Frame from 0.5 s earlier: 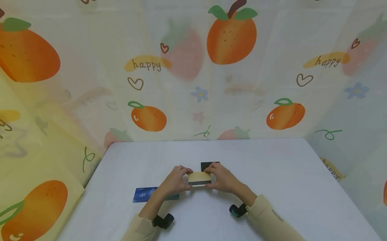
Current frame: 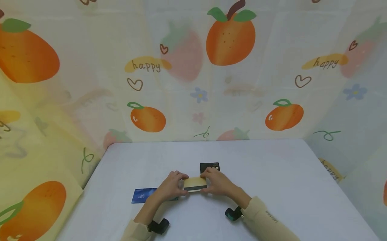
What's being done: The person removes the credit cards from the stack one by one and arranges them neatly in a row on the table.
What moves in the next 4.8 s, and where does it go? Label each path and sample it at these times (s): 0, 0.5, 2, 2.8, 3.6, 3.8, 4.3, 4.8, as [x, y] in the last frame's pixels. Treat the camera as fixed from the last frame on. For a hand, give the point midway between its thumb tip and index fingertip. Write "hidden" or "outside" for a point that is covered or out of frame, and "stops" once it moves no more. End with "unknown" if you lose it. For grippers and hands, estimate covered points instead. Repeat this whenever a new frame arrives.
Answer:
gold card with black stripe: [195, 183] [192, 188] [190, 191] stops
left hand: [186, 185] [182, 190] [180, 192] [179, 192] [180, 186] [183, 181] [190, 171] [197, 168]
right hand: [197, 184] [194, 188] [191, 191] [191, 192] [194, 185] [197, 179] [204, 172] [208, 168]

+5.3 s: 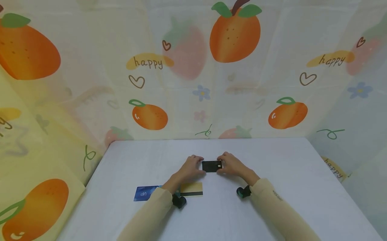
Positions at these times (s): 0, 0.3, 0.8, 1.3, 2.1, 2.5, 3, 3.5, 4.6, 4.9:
black chip card: [212, 166] [212, 166] [212, 166] [212, 165] [212, 164] [212, 163] [212, 163] [212, 163] [213, 172] [214, 175]
left hand: [202, 166] [202, 165] [202, 166] [202, 165] [202, 165] [202, 164] [202, 163] [203, 164] [203, 173] [204, 176]
right hand: [214, 166] [214, 166] [214, 166] [213, 165] [213, 164] [213, 163] [213, 162] [213, 163] [215, 172] [216, 175]

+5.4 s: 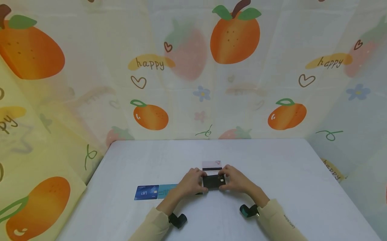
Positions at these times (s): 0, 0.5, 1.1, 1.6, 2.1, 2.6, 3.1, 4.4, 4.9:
left hand: [204, 183] [203, 186] [203, 188] [203, 188] [203, 188] [202, 188] [202, 175] [203, 166] [203, 166]
right hand: [215, 181] [215, 185] [215, 188] [214, 188] [214, 188] [214, 187] [216, 174] [215, 167] [215, 166]

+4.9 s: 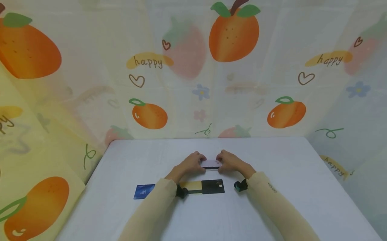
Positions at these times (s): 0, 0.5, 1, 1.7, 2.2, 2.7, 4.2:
pink card with black stripe: [211, 165] [211, 163] [211, 162] [212, 162] [213, 162] [215, 161] [226, 172]
right hand: [214, 165] [214, 164] [213, 163] [214, 162] [214, 162] [216, 162] [226, 172]

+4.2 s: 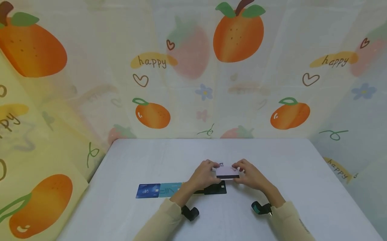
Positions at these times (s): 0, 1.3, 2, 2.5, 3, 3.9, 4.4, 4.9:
pink card with black stripe: [228, 173] [236, 183] stops
right hand: [228, 173] [237, 184] [237, 186] [236, 185] [236, 183] [224, 167] [216, 166] [215, 166]

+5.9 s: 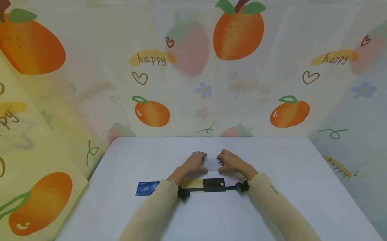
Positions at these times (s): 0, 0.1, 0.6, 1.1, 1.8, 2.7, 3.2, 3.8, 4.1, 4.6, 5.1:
silver-white patterned card: [213, 163] [213, 163] [213, 164] [215, 164] [223, 165] [233, 170] [239, 171] [249, 177] [253, 179] [258, 182] [258, 183]
left hand: [204, 164] [204, 164] [205, 165] [207, 165] [214, 164] [223, 169] [228, 172] [238, 178] [243, 179] [247, 182] [246, 182]
right hand: [214, 164] [214, 164] [215, 165] [217, 165] [225, 165] [234, 170] [240, 172] [249, 178] [254, 180] [258, 183] [258, 184]

